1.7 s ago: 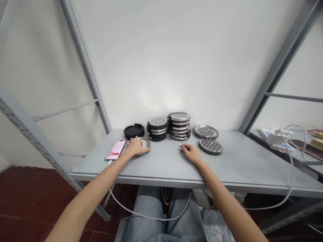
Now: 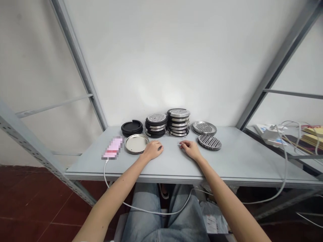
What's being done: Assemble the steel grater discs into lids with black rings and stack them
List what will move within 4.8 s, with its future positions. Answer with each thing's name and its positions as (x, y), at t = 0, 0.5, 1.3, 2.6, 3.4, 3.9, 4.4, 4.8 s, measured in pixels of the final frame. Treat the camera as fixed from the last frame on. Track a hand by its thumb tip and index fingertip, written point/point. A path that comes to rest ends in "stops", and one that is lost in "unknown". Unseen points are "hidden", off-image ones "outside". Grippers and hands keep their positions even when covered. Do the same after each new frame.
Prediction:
black ring base: (178, 114) (178, 114) (178, 114) (178, 114) (183, 107) (172, 144) (168, 143) (169, 144)
perforated steel lid: (179, 112) (179, 112) (179, 112) (178, 112) (184, 105) (173, 142) (169, 141) (170, 142)
left hand: (162, 147)/(162, 149) (161, 147)/(162, 148) (161, 147)/(162, 147) (160, 146)/(161, 146) (159, 146)/(161, 146) (163, 151)/(163, 138) (165, 151)/(166, 144) (166, 152)/(166, 146)
right hand: (182, 144)/(179, 144) (182, 144)/(179, 145) (181, 145)/(178, 144) (176, 119)/(177, 113) (190, 112)/(188, 108) (181, 148)/(175, 145) (171, 151)/(170, 144) (170, 153)/(167, 145)

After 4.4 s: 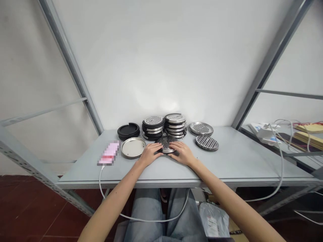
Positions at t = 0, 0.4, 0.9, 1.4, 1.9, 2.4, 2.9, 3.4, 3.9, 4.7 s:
black ring base: (166, 146) (167, 147) (166, 146) (165, 146) (166, 147) (165, 145) (161, 143) (166, 157) (134, 131) (130, 129)
perforated steel lid: (167, 144) (168, 145) (167, 144) (166, 144) (167, 145) (174, 144) (186, 140) (183, 142) (179, 141) (177, 145)
plain steel tray: hidden hidden hidden hidden hidden (174, 147) (185, 142) (182, 144) (178, 143) hidden
left hand: (163, 154)/(164, 146) (164, 156)/(164, 149) (162, 152)/(165, 147) (162, 152)/(164, 145) (164, 156)/(166, 149) (159, 149)/(160, 142) (156, 146)/(157, 140) (161, 163)/(162, 155) (128, 142)/(131, 137) unknown
right hand: (169, 154)/(167, 146) (168, 156)/(165, 148) (171, 154)/(168, 147) (175, 151)/(171, 145) (172, 157)/(169, 148) (183, 150)/(179, 144) (196, 144)/(192, 140) (192, 146)/(189, 142) (187, 149)/(184, 143) (180, 155)/(179, 149)

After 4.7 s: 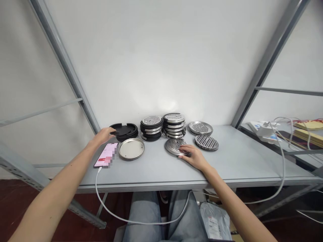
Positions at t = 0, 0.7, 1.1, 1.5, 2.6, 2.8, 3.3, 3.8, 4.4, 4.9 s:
right hand: (180, 156)/(179, 149) (179, 157)/(178, 151) (179, 157)/(178, 150) (179, 157)/(178, 151) (179, 157)/(178, 150) (180, 156)/(178, 150) (133, 141)/(135, 133) (131, 134)/(137, 131) (129, 133)/(136, 131) (128, 137)/(137, 130)

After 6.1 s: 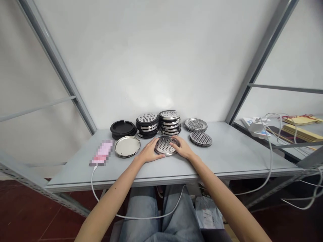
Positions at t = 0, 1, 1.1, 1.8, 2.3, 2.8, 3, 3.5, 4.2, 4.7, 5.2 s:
perforated steel lid: (166, 145) (164, 143) (164, 142) (165, 140) (173, 134) (212, 118) (203, 119) (195, 121) stops
left hand: (164, 157)/(161, 138) (162, 152)/(158, 137) (162, 150)/(159, 138) (159, 145)/(158, 139) (160, 147)/(151, 132) (161, 150)/(158, 141) (161, 151)/(159, 142) (161, 150)/(159, 143) (162, 153)/(159, 144) (163, 159)/(160, 144) (157, 146)/(157, 142)
right hand: (170, 143)/(169, 138) (168, 152)/(167, 141) (168, 152)/(168, 141) (176, 143)/(172, 139) (186, 137)/(182, 134) (208, 129)/(212, 128) (205, 125)/(208, 124) (196, 123)/(199, 122) (199, 123)/(201, 123) (181, 135)/(178, 134) (171, 139)/(169, 139)

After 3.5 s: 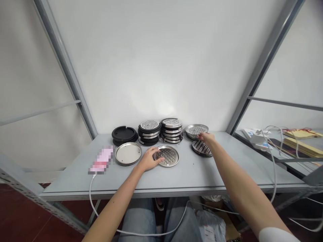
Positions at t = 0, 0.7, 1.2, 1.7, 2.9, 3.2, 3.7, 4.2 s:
left hand: (163, 159)/(161, 152) (164, 161)/(161, 152) (165, 169)/(162, 152) (159, 154)/(159, 150) (155, 157)/(157, 153) stops
right hand: (198, 132)/(201, 131) (201, 133)/(203, 133) (184, 144)/(181, 143) (173, 147)/(171, 147) (173, 153)/(172, 153) stops

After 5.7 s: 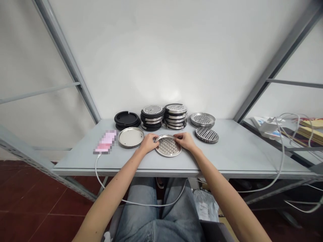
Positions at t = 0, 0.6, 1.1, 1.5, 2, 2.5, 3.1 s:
steel grater disc: (168, 146) (169, 145) (168, 145) (169, 144) (170, 140) (174, 134) (169, 133)
left hand: (158, 142)/(160, 138) (158, 140)/(160, 137) (166, 154)/(164, 134) (165, 153)/(164, 135) (165, 151)/(163, 135) (162, 142)/(160, 133) (164, 145)/(160, 129)
right hand: (175, 139)/(172, 138) (175, 136)/(173, 136) (175, 140)/(173, 141) (174, 138)/(174, 140) (177, 134)/(177, 136) (182, 129)/(183, 126) (178, 131)/(177, 129)

